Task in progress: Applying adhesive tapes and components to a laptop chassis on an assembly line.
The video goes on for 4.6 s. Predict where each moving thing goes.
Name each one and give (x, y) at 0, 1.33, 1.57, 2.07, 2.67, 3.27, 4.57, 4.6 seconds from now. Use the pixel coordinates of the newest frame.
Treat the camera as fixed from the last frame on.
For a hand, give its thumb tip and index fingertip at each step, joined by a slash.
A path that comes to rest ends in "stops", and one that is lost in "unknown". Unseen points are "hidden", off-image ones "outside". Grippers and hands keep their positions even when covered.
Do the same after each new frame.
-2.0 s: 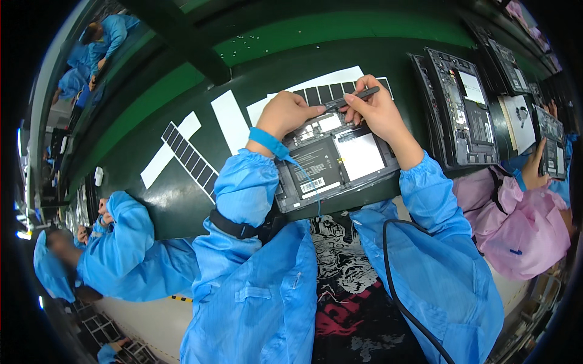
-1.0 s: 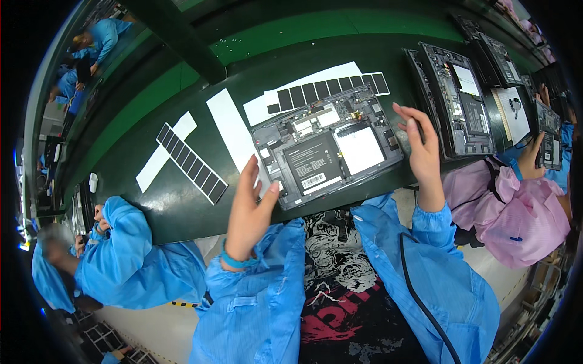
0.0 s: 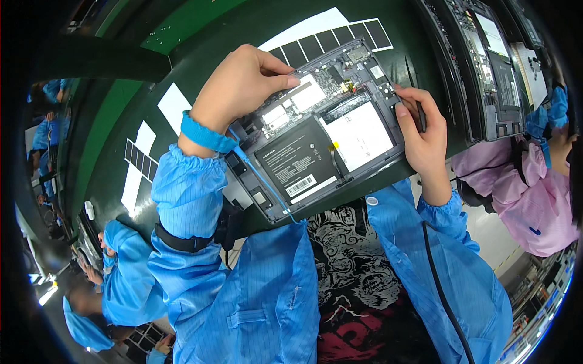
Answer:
open laptop chassis: (316, 133) (306, 130) (255, 153) (144, 154) (107, 230) stops
open laptop chassis: (485, 68) (485, 68) (485, 68) (485, 68) (478, 51) (413, 84) (292, 154) (292, 154)
black tweezers: (417, 107) (413, 100) (429, 119) hidden hidden (524, 196) (297, 184) (269, 194)
left hand: (291, 81)/(286, 72) (273, 187)/(234, 160) (211, 227)/(158, 202) (129, 208)/(119, 206) (482, 114)/(457, 56) (243, 150)/(215, 70) (237, 201)/(225, 181) (238, 200)/(227, 180)
right hand: (400, 106)/(399, 91) (399, 96)/(394, 85) (400, 107)/(393, 98) (153, 156)/(148, 147) (501, 70)/(503, 67) (519, 172)/(527, 154) (339, 188)/(310, 148) (290, 194)/(276, 171)

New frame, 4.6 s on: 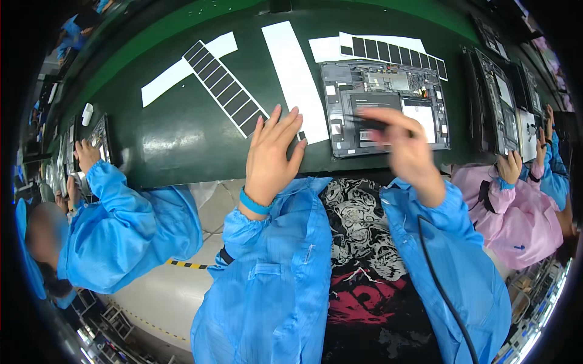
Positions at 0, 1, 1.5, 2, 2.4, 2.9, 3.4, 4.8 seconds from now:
black tweezers: (369, 123) (344, 134) (419, 76) (399, 77) (401, 79) (398, 79) (411, 77) (387, 30)
small black tape piece: hidden (304, 138) (385, 77) (360, 79) (363, 80) (361, 80) (376, 74) hidden
left hand: (298, 142)/(300, 117) (307, 146)/(304, 115) (345, 109)/(338, 96) (354, 110)/(352, 85) (354, 113)/(352, 87) (362, 107)/(355, 78) (376, 108)/(365, 77) (342, 55)/(342, 39)
right hand: (400, 119)/(376, 110) (337, 129)/(326, 117) (415, 68)/(407, 67) (393, 69)/(388, 71) (396, 70)/(390, 73) (395, 71)/(388, 72) (407, 68)/(399, 69) (379, 24)/(374, 31)

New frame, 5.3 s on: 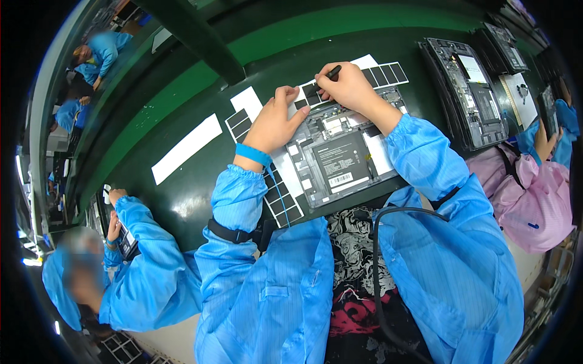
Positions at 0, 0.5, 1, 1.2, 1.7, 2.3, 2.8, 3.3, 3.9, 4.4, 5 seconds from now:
black tweezers: (326, 76) (324, 83) (328, 81) (325, 84) (328, 85) (327, 84) (329, 83) (328, 82) (389, 80) (380, 91) (379, 95)
small black tape piece: (312, 95) (312, 95) (312, 95) (312, 95) (312, 93) (311, 95) (312, 95) (312, 94) (350, 98) (348, 104) (351, 103)
left hand: (307, 108)/(292, 92) (308, 109)/(295, 88) (308, 109)/(294, 87) (308, 109)/(295, 88) (305, 106)/(295, 86) (301, 102)/(295, 80) (301, 107)/(299, 84) (301, 107)/(298, 85) (298, 85)/(294, 75) (342, 107)/(336, 112) (344, 107)/(331, 115)
right hand: (318, 78)/(318, 82) (315, 82)/(314, 83) (318, 78)/(317, 80) (316, 81)/(317, 86) (316, 86)/(313, 82) (316, 86)/(314, 84) (317, 84)/(314, 82) (318, 81)/(315, 79) (384, 72)/(375, 72) (377, 84)/(370, 87) (372, 92)/(368, 93)

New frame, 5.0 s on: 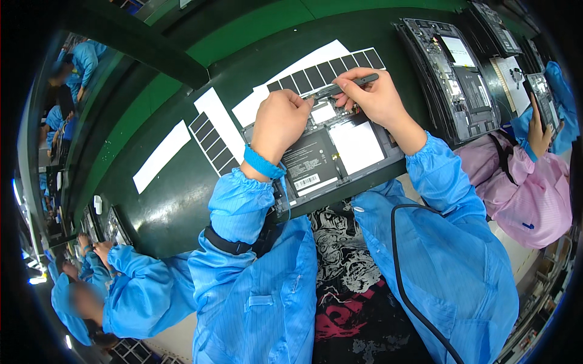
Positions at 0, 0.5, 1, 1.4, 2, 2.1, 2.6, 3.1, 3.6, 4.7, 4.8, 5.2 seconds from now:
black tweezers: (348, 86) (346, 86) (346, 88) (345, 88) (352, 77) (351, 79) (359, 76) (353, 73) (217, 90) (225, 92) stops
left hand: (311, 101)/(298, 111) (311, 101)/(298, 109) (309, 102)/(297, 109) (310, 103)/(292, 112) (311, 100)/(288, 111) (313, 100)/(288, 112) (261, 151)/(270, 142) (201, 163)/(197, 177) (222, 134)/(216, 117) (226, 136)/(220, 115) stops
right hand: (339, 83)/(335, 84) (338, 83)/(335, 85) (338, 85)/(334, 86) (337, 84)/(333, 86) (348, 71)/(342, 75) (347, 71)/(341, 76) (355, 67)/(349, 72) (353, 61)/(346, 68) (210, 91)/(216, 92) (216, 92)/(221, 93) (216, 93)/(222, 94) (216, 97)/(213, 94)

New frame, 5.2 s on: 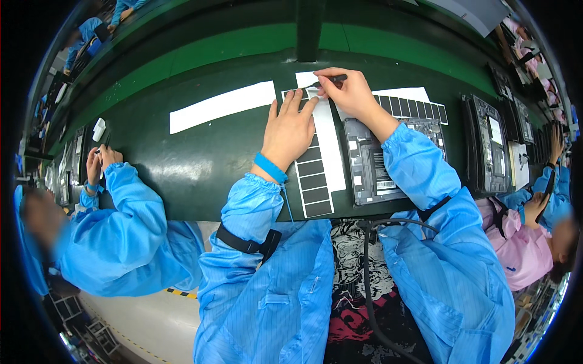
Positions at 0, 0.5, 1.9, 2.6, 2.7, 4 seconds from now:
black tweezers: (326, 82) (348, 85) (444, 133) stops
small black tape piece: (297, 94) (317, 90) (427, 134) stops
left hand: (309, 117)/(313, 98) (313, 120)/(314, 104) (426, 180)/(431, 166) (427, 180)/(431, 166) (427, 180)/(431, 166) (427, 173)/(432, 145)
right hand: (321, 80)/(316, 76) (346, 82)/(339, 80) (445, 128)/(442, 127) stops

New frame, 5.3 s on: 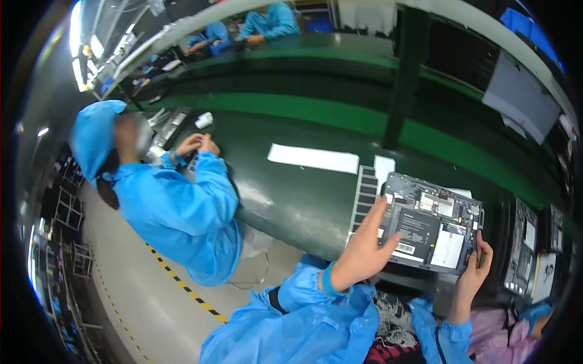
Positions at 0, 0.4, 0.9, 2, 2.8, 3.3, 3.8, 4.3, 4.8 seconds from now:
open laptop chassis: (431, 226) (291, 169) (218, 155) stops
open laptop chassis: (522, 248) (522, 248) (522, 248) (444, 248) (432, 250) stops
black tweezers: (479, 255) (335, 161) hidden (512, 276) (446, 209) (395, 169) (392, 170) stops
left hand: (392, 238)/(379, 203) (256, 176)/(245, 165) (449, 245)/(451, 233) (419, 214)/(431, 200) (373, 206)/(376, 188) (371, 201)/(369, 178) (372, 201)/(371, 177) (369, 199)/(369, 181) (369, 198)/(368, 181)
right hand: (470, 252)/(476, 239) (334, 168)/(332, 154) (498, 257)/(491, 249) (503, 283)/(504, 274) (505, 234)/(494, 223) (393, 165)/(392, 169) (390, 165)/(388, 166) (388, 166)/(385, 164) (388, 165)/(384, 162)

